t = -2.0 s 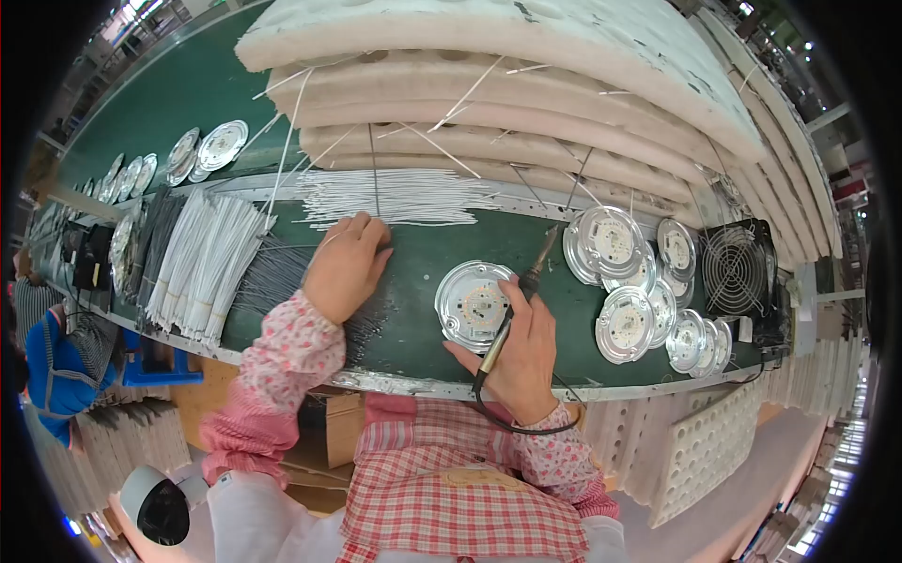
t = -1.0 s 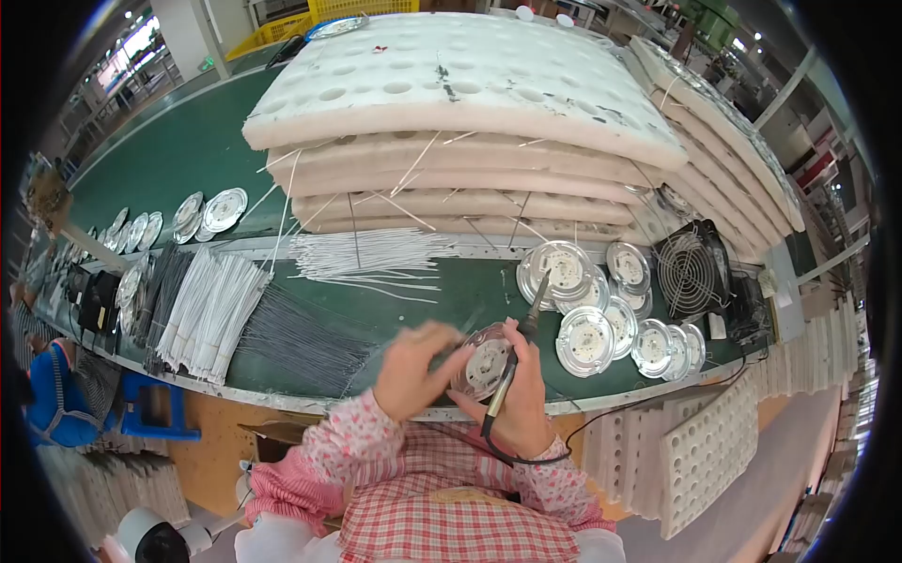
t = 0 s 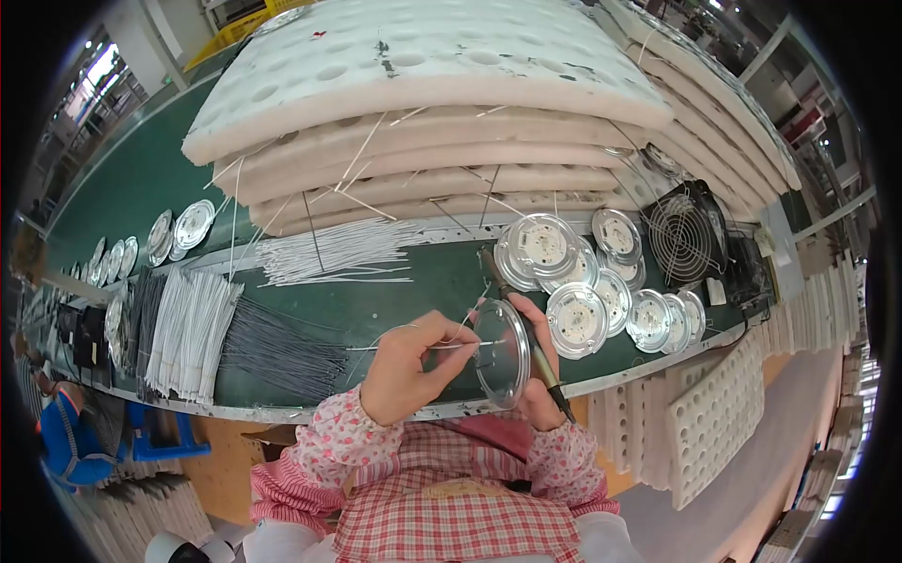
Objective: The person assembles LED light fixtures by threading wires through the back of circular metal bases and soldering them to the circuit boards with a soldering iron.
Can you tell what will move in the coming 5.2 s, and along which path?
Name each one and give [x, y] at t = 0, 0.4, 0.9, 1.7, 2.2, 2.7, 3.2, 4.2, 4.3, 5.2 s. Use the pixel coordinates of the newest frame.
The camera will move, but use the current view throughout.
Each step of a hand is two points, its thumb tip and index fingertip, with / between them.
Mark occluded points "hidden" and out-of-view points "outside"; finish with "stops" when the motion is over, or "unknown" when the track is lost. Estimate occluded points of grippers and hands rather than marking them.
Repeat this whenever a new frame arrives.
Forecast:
soldering iron: [530, 338] [509, 358] [484, 352] [479, 328] [504, 375] [512, 370] [519, 365] [482, 347] [467, 349] outside
thin silver solder wire: hidden hidden hidden [342, 323] [362, 339] [364, 341] [377, 328] [371, 368] [365, 362] hidden
round metal LED base: [502, 352] [484, 341] [447, 352] [441, 342] [443, 343] [445, 345] [448, 343] [444, 345] [437, 346] outside
white wire: [420, 346] [369, 345] [347, 355] [327, 336] [339, 339] [342, 342] [348, 340] [334, 343] [327, 344] hidden
left hand: [468, 351]/[473, 338] [460, 350]/[465, 338] [434, 356]/[439, 338] [414, 326]/[399, 322] [425, 362]/[413, 366] [431, 358]/[421, 363] [438, 355]/[428, 357] [413, 370]/[440, 340] [411, 367]/[428, 336] [198, 231]/[173, 241]
right hand: [525, 391]/[510, 292] [470, 397]/[498, 295] [422, 397]/[468, 307] [440, 367]/[466, 313] [495, 377]/[487, 365] [497, 369]/[486, 359] [502, 365]/[490, 356] [443, 393]/[470, 330] [427, 389]/[453, 323] outside

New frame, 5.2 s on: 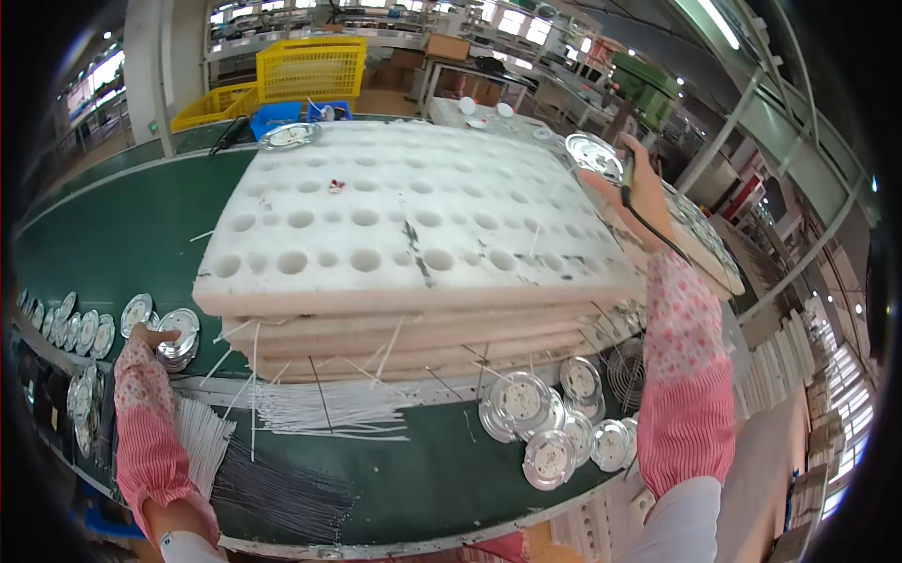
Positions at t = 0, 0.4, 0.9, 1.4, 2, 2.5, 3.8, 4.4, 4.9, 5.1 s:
soldering iron: [627, 169] [679, 261] [718, 378] [728, 468] [570, 450] [481, 502] [479, 487] [479, 479] [500, 494] [501, 500]
thin silver solder wire: hidden hidden hidden hidden [441, 453] [398, 542] [366, 505] [366, 508] [349, 493] [345, 510]
round metal LED base: [176, 332] [153, 310] [138, 311] [380, 449] [517, 436] [450, 478] [462, 496] [447, 497] [434, 485] [432, 484]
round metal LED base: [175, 352] [162, 338] [145, 335] [358, 459] [545, 443] stops
left hand: [172, 334]/[144, 333] [145, 313]/[137, 320] [134, 309]/[124, 316] [375, 493]/[344, 460] [506, 441]/[495, 440] [443, 537]/[438, 534] [441, 504]/[444, 494] [430, 502]/[431, 494] [416, 473]/[396, 465] [404, 496]/[397, 500]
right hand: [586, 175]/[626, 138] [560, 151]/[569, 122] [760, 234]/[767, 201] [721, 470]/[726, 446] [529, 473]/[571, 436] [469, 527]/[461, 514] [491, 525]/[458, 466] [424, 531]/[462, 476] [476, 507]/[482, 483] [495, 505]/[482, 496]

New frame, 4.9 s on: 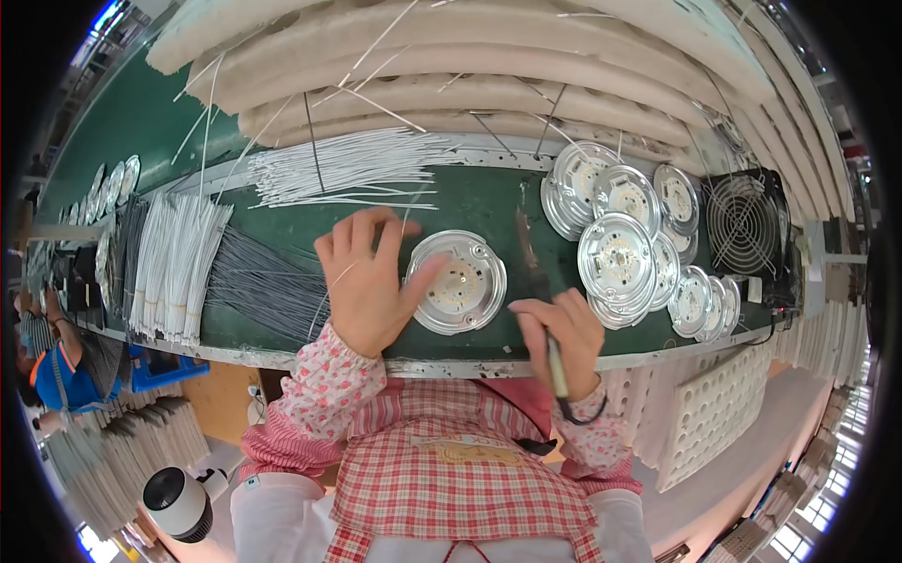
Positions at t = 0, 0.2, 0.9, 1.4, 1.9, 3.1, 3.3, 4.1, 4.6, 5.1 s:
soldering iron: [545, 317] [544, 327] [540, 332] [549, 316] [551, 333] [532, 350] [557, 319] [553, 311] [526, 275] [524, 284]
thin silver solder wire: [335, 281] [326, 306] [347, 306] [373, 301] [365, 315] [367, 203] [370, 218] [392, 296] [371, 267] [370, 273]
round metal LED base: [457, 281] [454, 279] [458, 278] [461, 277] [460, 279] [482, 339] [506, 293] [506, 281] [485, 299] [474, 290]
dark grey wire: hidden hidden hidden hidden hidden [412, 302] [411, 286] [407, 219] [443, 207] [449, 205]
white wire: hidden hidden hidden hidden hidden hidden [292, 219] [364, 316] hidden hidden
left hand: [434, 259]/[408, 244] [411, 293]/[401, 297] [443, 303]/[426, 308] [451, 298]/[442, 297] [421, 305]/[449, 269] [414, 210]/[417, 201] [398, 181]/[401, 175] [480, 295]/[492, 288] [455, 295]/[467, 281] [477, 277]/[446, 268]
right hand: [508, 329]/[524, 293] [535, 332]/[519, 312] [527, 331]/[510, 313] [542, 317]/[521, 304] [531, 342]/[523, 311] [496, 374]/[520, 344] [522, 325]/[539, 300] [520, 306]/[536, 272] [472, 359]/[510, 241] [464, 336]/[518, 251]

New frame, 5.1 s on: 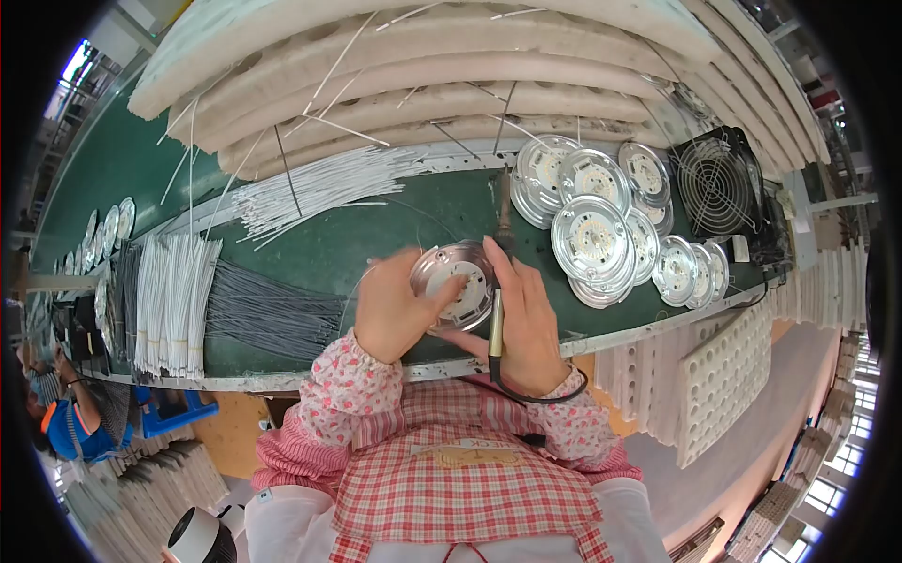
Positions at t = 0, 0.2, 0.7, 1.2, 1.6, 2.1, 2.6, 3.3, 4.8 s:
soldering iron: [500, 274] [500, 285] [524, 329] [540, 294] [547, 310] [495, 284] outside [776, 336] [522, 293]
thin silver solder wire: [355, 284] [352, 285] [355, 290] [368, 304] [363, 334] [346, 302] [314, 295] [481, 215] [286, 305]
round metal LED base: [454, 287] [449, 289] [451, 288] [452, 289] [450, 289] [456, 301] outside hidden hidden
round metal LED base: [591, 238] [591, 238] [591, 238] [591, 238] [591, 238] [591, 238] [591, 238] [590, 240] [482, 311]
white wire: hidden hidden [337, 324] [324, 340] [321, 342] hidden hidden hidden hidden
left hand: [455, 275]/[426, 271] [431, 292]/[422, 300] [431, 300]/[423, 307] [438, 303]/[437, 291] [416, 315]/[443, 280] [420, 304]/[453, 271] [395, 278]/[417, 257] [563, 233]/[550, 215] [402, 313]/[407, 297]
right hand: [452, 333]/[489, 243] [463, 322]/[485, 262] [509, 328]/[496, 313] [526, 291]/[506, 289] [541, 303]/[519, 299] [452, 350]/[486, 256] unknown

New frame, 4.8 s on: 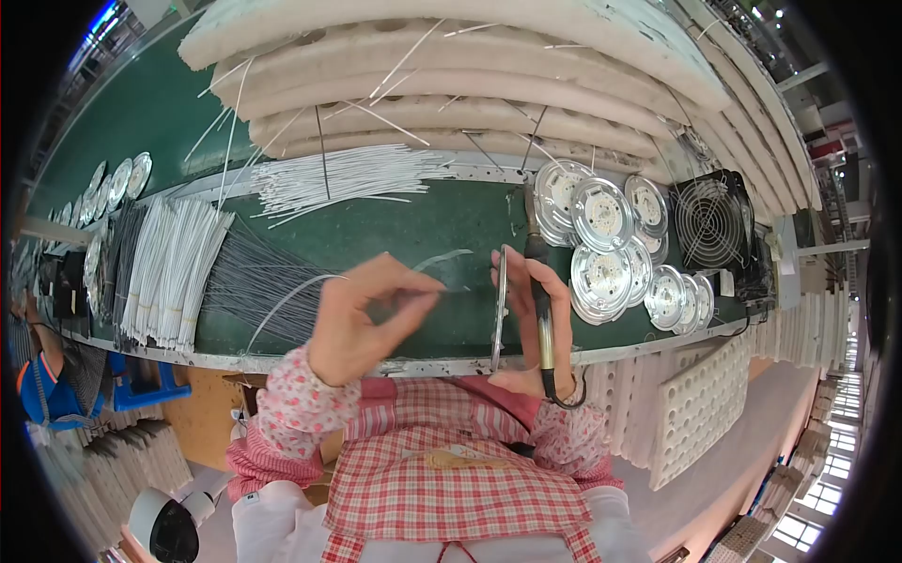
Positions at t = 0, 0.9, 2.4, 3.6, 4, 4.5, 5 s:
soldering iron: [541, 296] [526, 296] [550, 307] [528, 358] [572, 300] [559, 298] [538, 320]
thin silver solder wire: [310, 281] [355, 297] [370, 309] hidden hidden [412, 275] [385, 291]
round metal LED base: [500, 310] [476, 310] [465, 283] [488, 352] [523, 276] [515, 274] [500, 297]
dark grey wire: [451, 290] hidden hidden hidden hidden [422, 217] [425, 231]
white wire: hidden hidden hidden hidden [482, 216] [403, 275] [371, 302]
left hand: [425, 303]/[434, 288] [453, 316]/[459, 300] [451, 302]/[436, 305] [405, 209]/[405, 200] [474, 223]/[484, 213] [495, 284]/[502, 274] [471, 305]/[480, 293]
right hand: [479, 392]/[529, 260] [452, 372]/[502, 270] [534, 300]/[515, 296] [515, 392]/[514, 349] [542, 296]/[556, 272] [531, 291]/[545, 269] [477, 354]/[519, 286]

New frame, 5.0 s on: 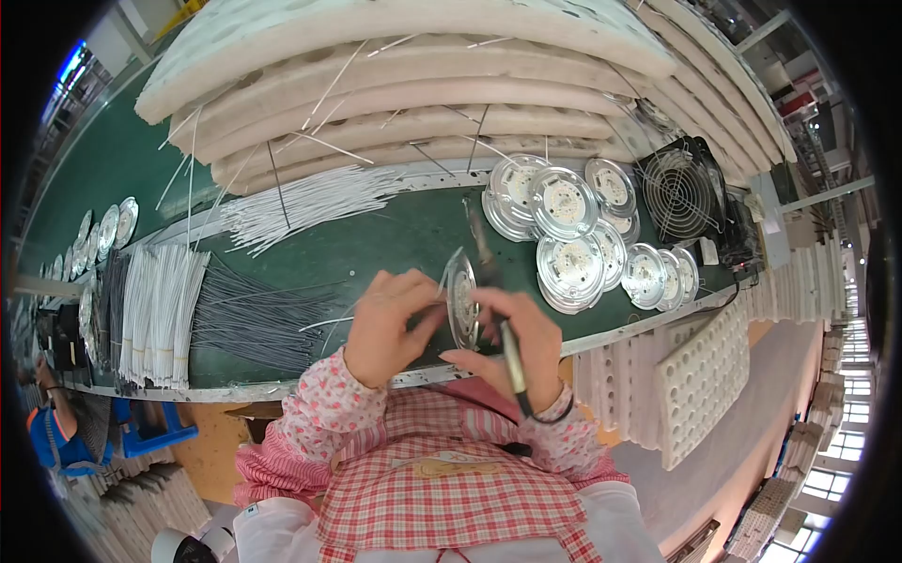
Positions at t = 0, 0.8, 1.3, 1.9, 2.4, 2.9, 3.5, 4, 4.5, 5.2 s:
soldering iron: [500, 317] [476, 282] [502, 341] [511, 327] [511, 332] [452, 307] [728, 72] [682, 23] [651, 128] [569, 295]
thin silver solder wire: [350, 308] [334, 300] [329, 314] [336, 320] [339, 348] hidden hidden hidden [282, 355] [376, 284]
round metal LED base: [461, 300] [434, 298] [431, 300] [429, 302] [430, 301] [414, 309] [653, 61] hidden hidden hidden
round metal LED base: hidden hidden hidden hidden hidden [100, 238] [125, 215] [106, 236] [215, 308] [489, 264]
round metal LED base: hidden hidden hidden hidden hidden [111, 229] [111, 229] [86, 225] [321, 320] [541, 300]
dark grey wire: [378, 246] [419, 224] [441, 213] [442, 215] [444, 213] hidden hidden hidden hidden hidden
white wire: [338, 321] [312, 331] [309, 321] [311, 322] [312, 320] [287, 329] hidden hidden hidden hidden
left hand: [435, 311]/[441, 299] [428, 288]/[398, 283] [407, 325]/[397, 329] [416, 324]/[407, 324] [394, 325]/[426, 291] [382, 322]/[393, 296] [139, 208]/[115, 223] [89, 235]/[84, 239] [339, 338]/[322, 267] [462, 311]/[462, 247]
right hand: [447, 358]/[475, 286] [438, 330]/[465, 252] [492, 340]/[479, 325] [502, 320]/[485, 315] [503, 326]/[488, 317] [412, 355]/[440, 272] [633, 125]/[712, 24] [644, 27]/outside [700, 311]/[726, 280] [529, 317]/[561, 281]

